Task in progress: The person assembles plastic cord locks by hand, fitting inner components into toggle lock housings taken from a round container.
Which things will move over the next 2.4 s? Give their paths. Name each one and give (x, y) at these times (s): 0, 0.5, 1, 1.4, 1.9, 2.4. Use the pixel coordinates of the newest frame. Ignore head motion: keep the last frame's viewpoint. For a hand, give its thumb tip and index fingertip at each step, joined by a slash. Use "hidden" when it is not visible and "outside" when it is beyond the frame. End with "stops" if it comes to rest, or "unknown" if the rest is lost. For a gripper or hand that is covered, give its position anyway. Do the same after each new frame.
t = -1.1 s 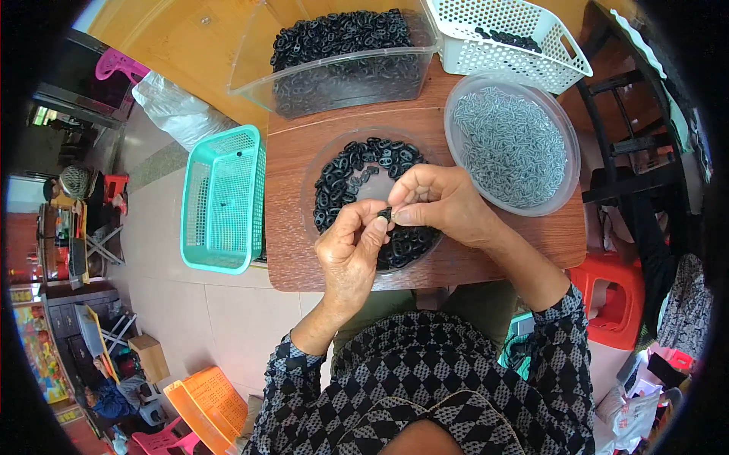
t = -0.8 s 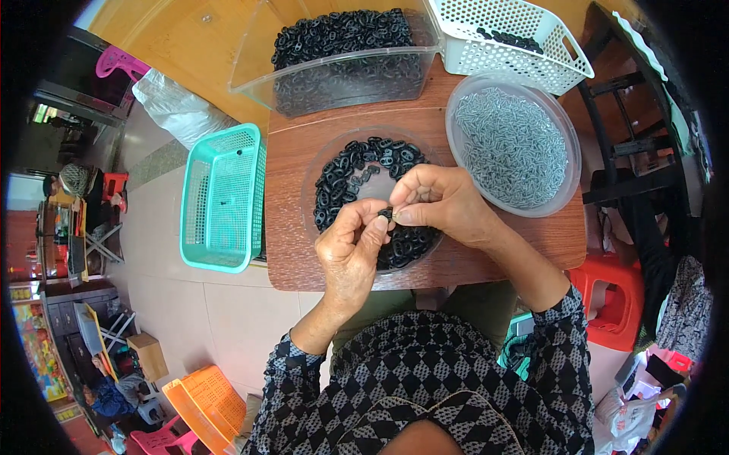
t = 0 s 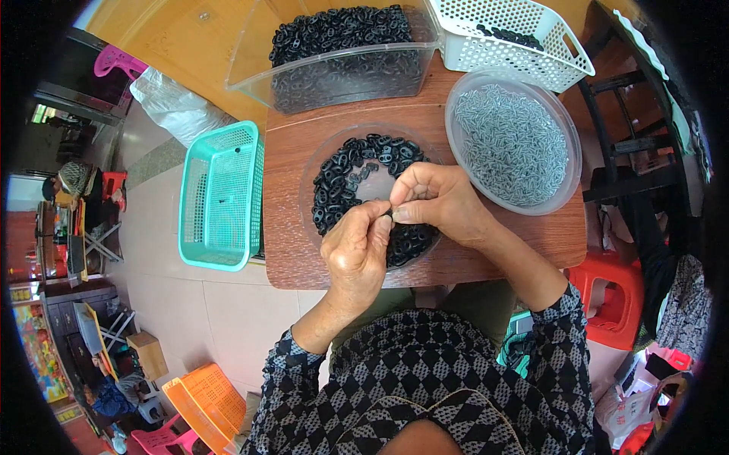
black plastic cord lock housing: (388, 212) (374, 205) (377, 205) (377, 203) (381, 208) (372, 201)
left hand: (386, 218)/(383, 210) (375, 210)/(374, 201) (379, 211)/(377, 198) (376, 207)/(373, 197) (380, 214)/(377, 206) (370, 204)/(369, 192)
right hand: (396, 216)/(396, 205) (391, 206)/(388, 197) (390, 207)/(391, 203) (391, 209)/(393, 204) (389, 211)/(396, 213) (388, 203)/(389, 200)

